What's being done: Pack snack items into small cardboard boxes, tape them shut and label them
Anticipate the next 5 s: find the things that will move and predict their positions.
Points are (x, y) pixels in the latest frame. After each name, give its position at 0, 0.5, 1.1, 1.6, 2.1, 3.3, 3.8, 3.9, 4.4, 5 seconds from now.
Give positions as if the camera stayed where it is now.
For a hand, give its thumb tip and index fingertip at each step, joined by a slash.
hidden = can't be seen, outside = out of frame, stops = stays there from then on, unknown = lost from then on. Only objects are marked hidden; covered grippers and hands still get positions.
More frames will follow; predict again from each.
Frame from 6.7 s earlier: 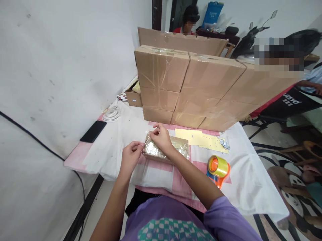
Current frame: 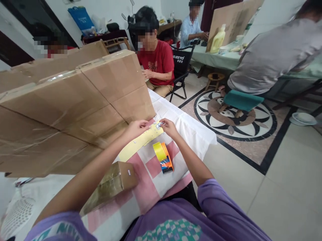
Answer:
small taped cardboard box: (111, 185) (111, 185) (111, 185) (111, 185) (111, 185) (99, 192) (97, 193) (99, 193) (96, 196) (164, 96)
small white label sticker: (159, 125) (164, 127) (163, 134) (160, 149) (152, 157) (128, 173) (127, 172) (128, 171) hidden hidden
right hand: (160, 126)/(158, 124) (164, 127)/(163, 125) (163, 133)/(163, 133) (160, 148)/(162, 148) (153, 158)/(151, 158) (130, 175)/(127, 176) (133, 180)/(125, 170) (133, 183)/(125, 169) (124, 201)/(118, 161) (164, 110)/(183, 95)

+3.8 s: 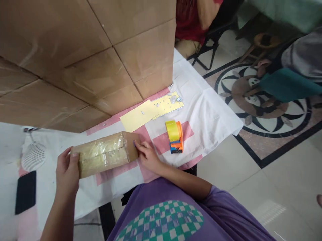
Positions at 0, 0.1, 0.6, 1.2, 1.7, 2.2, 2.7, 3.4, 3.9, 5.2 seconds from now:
small taped cardboard box: (105, 154) (106, 154) (103, 159) (205, 49) (182, 64) stops
small cardboard box with flaps: hidden hidden hidden hidden hidden (20, 119) outside (84, 165) (95, 168) (114, 162)
left hand: (79, 152)/(73, 147) (79, 152)/(73, 147) (71, 155)/(74, 146) (114, 161)/(115, 160) (37, 150)/(38, 149) outside outside (35, 158)/(53, 155) (72, 183)/(54, 170) (65, 199)/(81, 185)
right hand: (141, 152)/(133, 140) (141, 154)/(133, 140) (131, 170)/(126, 133) (192, 76)/(233, 56) (192, 87)/(211, 68) (196, 98)/(212, 81) (155, 114)/(168, 95) (85, 179)/(100, 166) (91, 184)/(106, 160) (122, 158)/(115, 158)

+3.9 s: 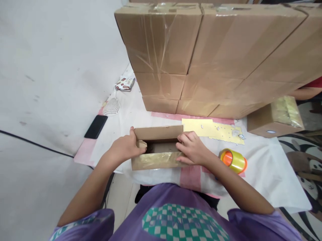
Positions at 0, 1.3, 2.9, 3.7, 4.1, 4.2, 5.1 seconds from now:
small cardboard box with flaps: (158, 147) (170, 152) (173, 146) (168, 145) (168, 142) (171, 138) (174, 140)
white and brown snack packet: (125, 83) (125, 83) (102, 73) (169, 141) (179, 143) (179, 143) hidden
left hand: (145, 148)/(133, 129) (132, 155)/(147, 154) (99, 81)/(98, 83) (150, 137)/(148, 133) (149, 151)/(141, 129) (151, 145)/(144, 128) (158, 139)/(161, 128)
right hand: (176, 162)/(178, 149) (191, 157)/(187, 152) (191, 154)/(191, 141) (183, 140)/(179, 138) (204, 143)/(200, 141) (200, 148)/(200, 140) (196, 136)/(191, 128)

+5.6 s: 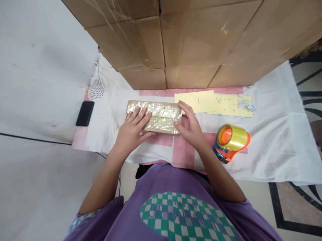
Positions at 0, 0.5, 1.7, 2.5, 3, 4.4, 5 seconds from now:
orange and blue tape dispenser: (231, 142) (231, 142) (204, 135) (230, 122) (257, 171) (229, 137) (229, 137)
strip of clear tape: hidden hidden hidden (194, 158) (155, 136) (173, 125) (174, 121)
left hand: (154, 133)/(152, 112) (154, 132)/(152, 112) (193, 148)/(193, 147) (197, 153)/(193, 158) (149, 138)/(147, 137) (168, 136)/(162, 129) (168, 132)/(163, 126)
right hand: (175, 121)/(176, 104) (243, 129)/(264, 125) (213, 145)/(203, 129) (274, 112)/(238, 112) (296, 163)/(255, 150) (179, 105)/(179, 113) (179, 103)/(181, 105)

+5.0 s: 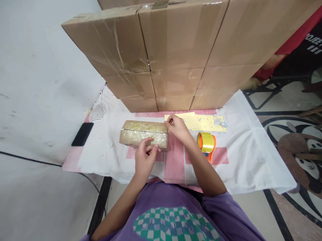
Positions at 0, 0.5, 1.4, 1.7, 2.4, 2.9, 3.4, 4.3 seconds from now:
left hand: (157, 144)/(153, 140) (156, 147)/(148, 138) (156, 149)/(145, 137) (156, 149)/(145, 138) (155, 149)/(145, 138) (155, 149)/(144, 138) (155, 149)/(144, 138) (151, 149)/(146, 139)
right hand: (166, 122)/(167, 123) (164, 123)/(166, 126) (225, 122)/(225, 125) (223, 121)/(226, 126) (226, 119)/(225, 124) (224, 118)/(223, 121) (229, 118)/(226, 121) (201, 134)/(195, 135)

